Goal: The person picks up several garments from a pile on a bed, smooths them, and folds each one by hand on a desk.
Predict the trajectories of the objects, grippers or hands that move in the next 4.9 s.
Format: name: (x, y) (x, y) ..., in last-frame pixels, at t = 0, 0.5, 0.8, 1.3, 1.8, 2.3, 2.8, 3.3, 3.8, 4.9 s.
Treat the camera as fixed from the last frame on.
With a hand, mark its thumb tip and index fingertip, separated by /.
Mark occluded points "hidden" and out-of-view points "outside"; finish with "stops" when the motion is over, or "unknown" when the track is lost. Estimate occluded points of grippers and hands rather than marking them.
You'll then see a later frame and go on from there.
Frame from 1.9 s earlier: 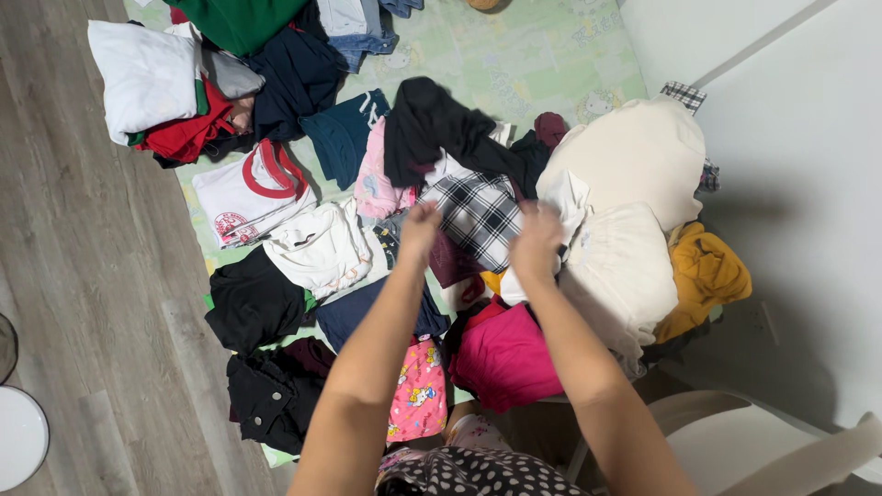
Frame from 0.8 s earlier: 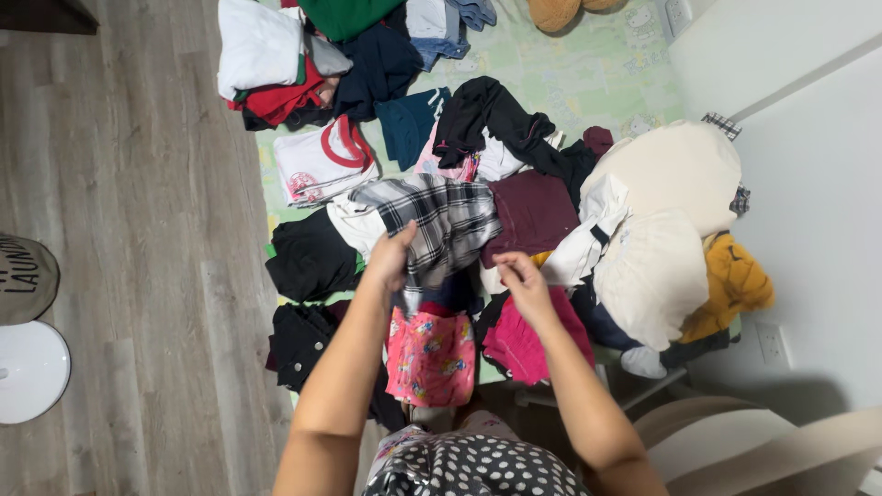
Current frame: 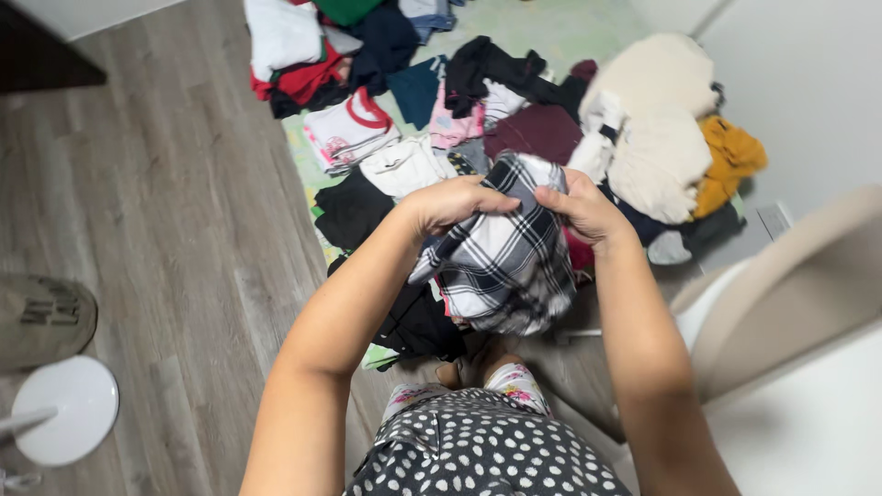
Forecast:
black and white plaid garment: (504, 251) (759, 335) (872, 390) (723, 433) (713, 422) (714, 410) (696, 400) (683, 410) (680, 416) (656, 410)
left hand: (510, 204)/(512, 212) (671, 283)/(669, 277) outside (648, 405)/(651, 404) (709, 370)/(704, 366) (746, 390)/(776, 367) (741, 418)/(702, 403) (710, 406)/(691, 410) (739, 419)/(707, 414) (623, 412)/(629, 412)
right hand: (534, 190)/(520, 173) outside outside outside (763, 483)/(765, 479) (750, 383)/(782, 381) (745, 442)/(752, 450) (739, 434)/(746, 441) (742, 440)/(740, 437) (674, 451)/(685, 412)

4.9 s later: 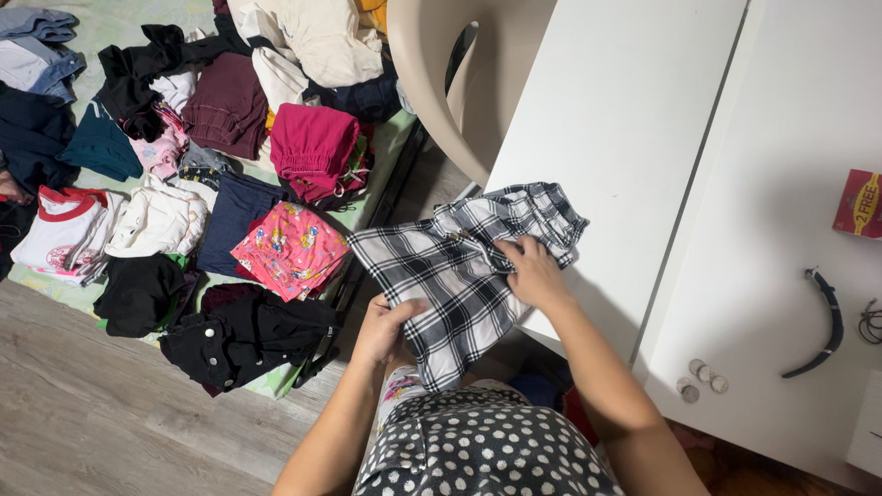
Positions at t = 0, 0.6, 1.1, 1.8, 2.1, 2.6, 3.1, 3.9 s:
black and white plaid garment: (462, 269) (525, 233) (510, 233) (522, 232) (517, 238) (507, 254) (403, 300) (212, 290)
left hand: (420, 307)/(425, 301) (474, 235)/(457, 214) (456, 207)/(458, 207) (530, 264)/(537, 238) (506, 250)/(494, 210) (496, 268)/(463, 207) (376, 318)/(352, 260) (200, 295)/(205, 292)
right hand: (512, 276)/(495, 241) (548, 259)/(571, 257) (506, 317)/(510, 332) (594, 256)/(599, 251) (551, 227)/(569, 226) (538, 245)/(551, 230) (403, 284)/(383, 263) (326, 279)/(308, 266)

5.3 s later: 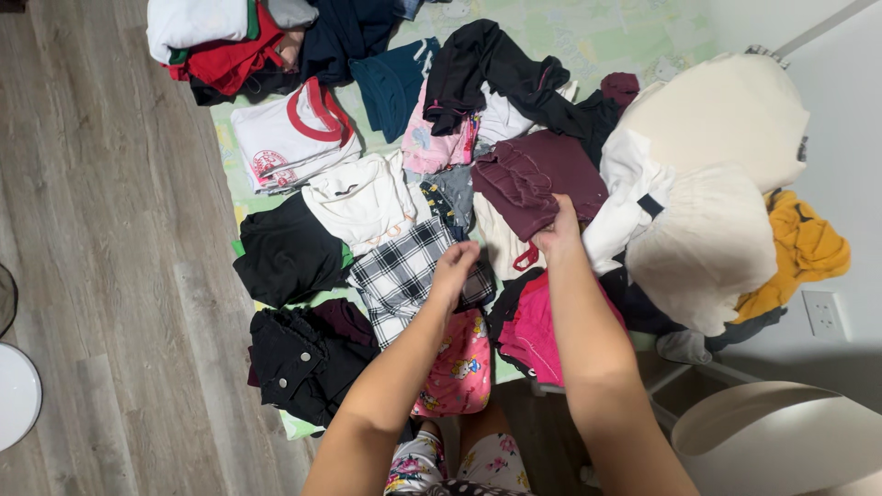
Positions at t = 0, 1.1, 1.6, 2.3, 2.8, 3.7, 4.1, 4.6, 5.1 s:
maroon pants: (540, 182) (252, 436) outside outside outside outside outside outside outside
left hand: (475, 247)/(479, 244) (302, 371)/(296, 328) outside outside outside outside outside outside outside
right hand: (551, 188)/(532, 185) (345, 361)/(359, 296) outside outside outside outside outside outside outside

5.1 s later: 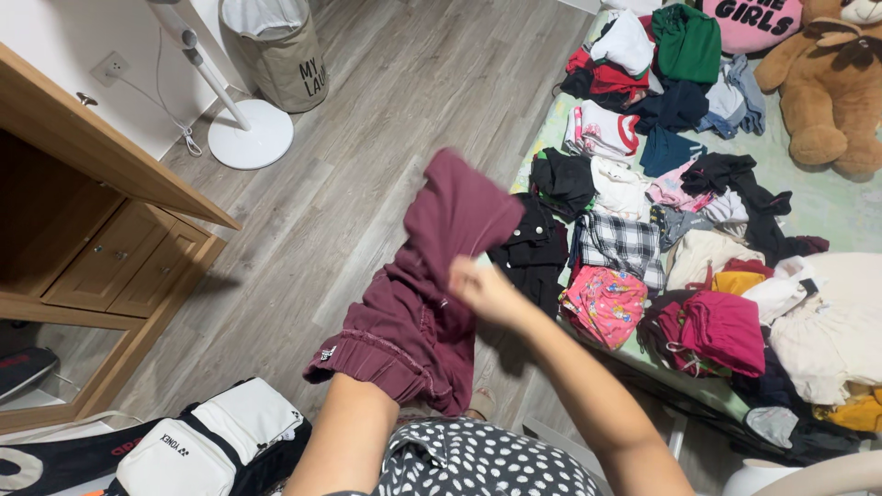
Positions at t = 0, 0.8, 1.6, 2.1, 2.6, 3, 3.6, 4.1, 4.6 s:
maroon pants: (420, 289) (424, 303) (444, 272) (479, 251) (488, 308) (468, 264) (433, 250) (390, 246) (470, 257)
left hand: (414, 309)/(423, 302) (450, 291)/(457, 287) unknown
right hand: (451, 285)/(458, 286) (449, 279)/(446, 279) (525, 239)/(520, 226) (586, 249)/(574, 239) (492, 260)/(518, 216) (492, 261)/(520, 231) (510, 261)/(520, 241) (423, 275)/(418, 270) (419, 225)/(421, 211)

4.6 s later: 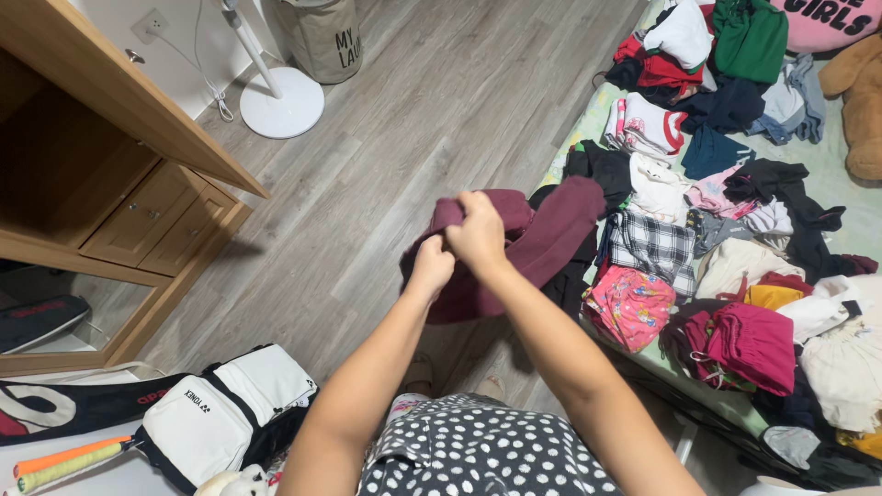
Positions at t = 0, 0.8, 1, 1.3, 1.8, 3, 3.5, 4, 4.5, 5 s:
maroon pants: (503, 251) (448, 259) (459, 254) (472, 245) (452, 280) (478, 270) (474, 265) (496, 231) (482, 244) (472, 281)
left hand: (458, 245)/(461, 236) (483, 207)/(492, 203) (486, 210)/(495, 205) (488, 217)/(495, 211) (489, 225)/(495, 216) (501, 260)/(499, 244) (250, 236)/(242, 232) (451, 221)/(436, 172) (408, 198)/(417, 169) (465, 201)/(489, 173)
right hand: (456, 215)/(459, 200) (460, 234)/(465, 221) (417, 306)/(422, 291) (491, 229)/(509, 197) (440, 333)/(429, 323) (553, 218)/(547, 208) (638, 230)/(621, 230) (502, 204)/(514, 244) (515, 258)/(522, 223) (497, 200)/(491, 156)

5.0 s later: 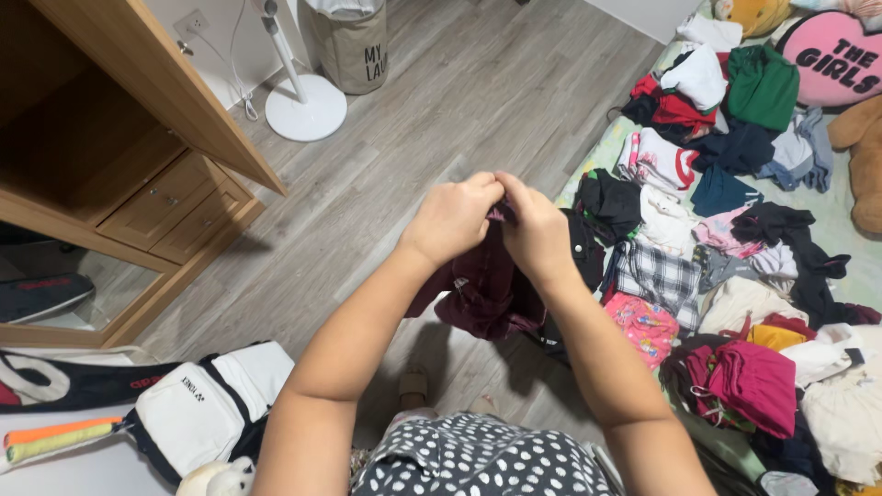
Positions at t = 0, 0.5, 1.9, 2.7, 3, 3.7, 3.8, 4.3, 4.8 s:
maroon pants: (482, 282) (492, 235) (460, 301) (474, 228) (459, 242) (504, 225) (500, 224) (479, 190) (497, 214)
left hand: (481, 205)/(507, 180) (424, 226)/(419, 219) (400, 248)/(401, 246) (400, 183)/(398, 158) (369, 199)/(379, 187) (410, 193)/(397, 182) (412, 197)/(395, 183) (387, 146)/(373, 136) (380, 142)/(369, 137)
right hand: (513, 207)/(511, 163) (592, 206)/(582, 178) (534, 291)/(528, 285) (568, 184)/(571, 183) (558, 215)/(568, 199) (630, 139)/(609, 138) (617, 148)/(603, 146) (595, 167)/(620, 168) (648, 176)/(671, 183)

